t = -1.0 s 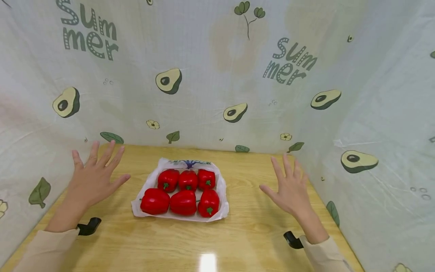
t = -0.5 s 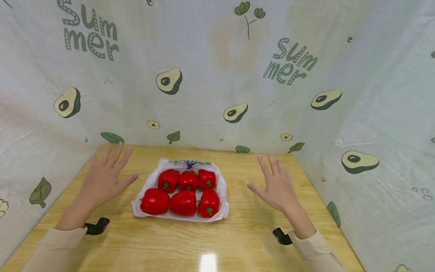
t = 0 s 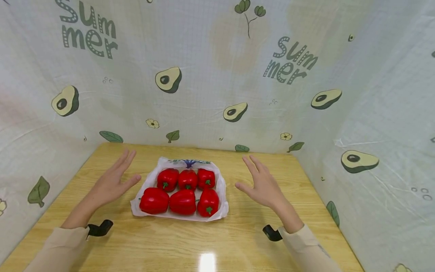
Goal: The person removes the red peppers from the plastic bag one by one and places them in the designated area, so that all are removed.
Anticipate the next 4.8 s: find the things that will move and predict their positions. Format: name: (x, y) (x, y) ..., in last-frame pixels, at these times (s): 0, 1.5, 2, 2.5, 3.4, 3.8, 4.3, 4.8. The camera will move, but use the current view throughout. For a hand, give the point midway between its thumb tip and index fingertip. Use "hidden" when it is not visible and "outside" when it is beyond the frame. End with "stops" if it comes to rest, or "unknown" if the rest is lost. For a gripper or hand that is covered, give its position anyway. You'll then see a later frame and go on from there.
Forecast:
red bell pepper: (208, 202) (208, 202) (208, 202) (207, 203) (207, 204) (209, 204) (218, 192) (242, 172)
left hand: (135, 165) (146, 186) (146, 189) stops
right hand: (241, 172) (210, 188) (206, 195) (206, 201) (207, 203) (208, 204) (219, 192) (242, 171)

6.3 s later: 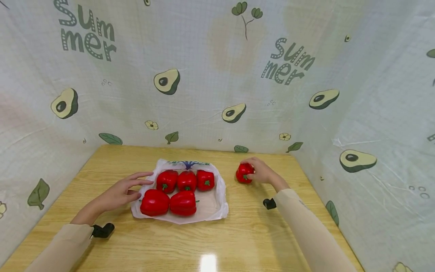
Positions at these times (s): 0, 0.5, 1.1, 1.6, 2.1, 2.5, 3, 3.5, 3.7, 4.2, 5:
right hand: (246, 171) (247, 171) (249, 166) (230, 168) (211, 177) (199, 186) (190, 194) (187, 198) (187, 200) (187, 204) (188, 207)

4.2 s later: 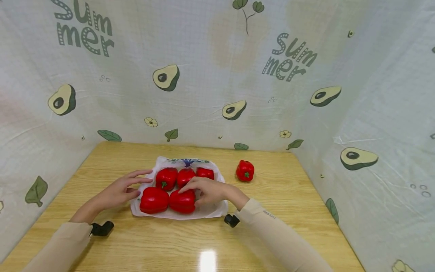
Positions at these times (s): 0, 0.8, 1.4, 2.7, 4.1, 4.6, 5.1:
red bell pepper: (182, 201) (184, 203) (185, 204) (235, 173) (270, 165) (268, 169) (266, 173)
right hand: (187, 202) (188, 205) (188, 204) (237, 174) (274, 166) (273, 170) (271, 174)

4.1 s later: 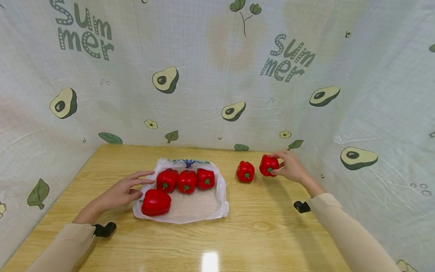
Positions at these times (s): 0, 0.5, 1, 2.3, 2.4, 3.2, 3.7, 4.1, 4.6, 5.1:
red bell pepper: (269, 165) (267, 169) (266, 173) stops
right hand: (274, 167) (273, 170) (271, 174) (272, 175) (273, 174) (252, 171) (222, 181) (195, 191) (169, 198) (151, 203)

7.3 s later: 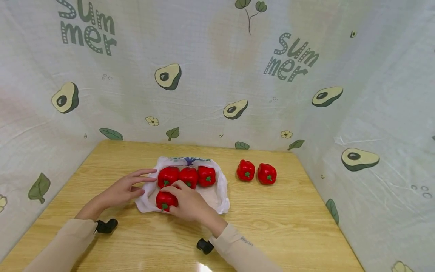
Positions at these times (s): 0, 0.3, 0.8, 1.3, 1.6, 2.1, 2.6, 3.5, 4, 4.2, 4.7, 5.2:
red bell pepper: (167, 200) (171, 200) (186, 195) (226, 181) (254, 175) (283, 168) (292, 168) (288, 176) stops
right hand: (164, 202) (167, 202) (184, 195) (227, 182) (256, 175) (285, 167) (294, 169) (293, 176) (293, 177) (293, 177) (292, 179) (292, 173)

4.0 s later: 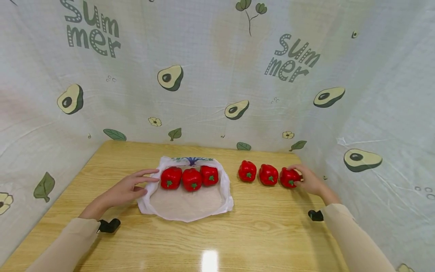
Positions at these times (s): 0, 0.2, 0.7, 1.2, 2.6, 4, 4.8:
right hand: (295, 178) (295, 178) (294, 179) (293, 173) (214, 172) (210, 174) (208, 176)

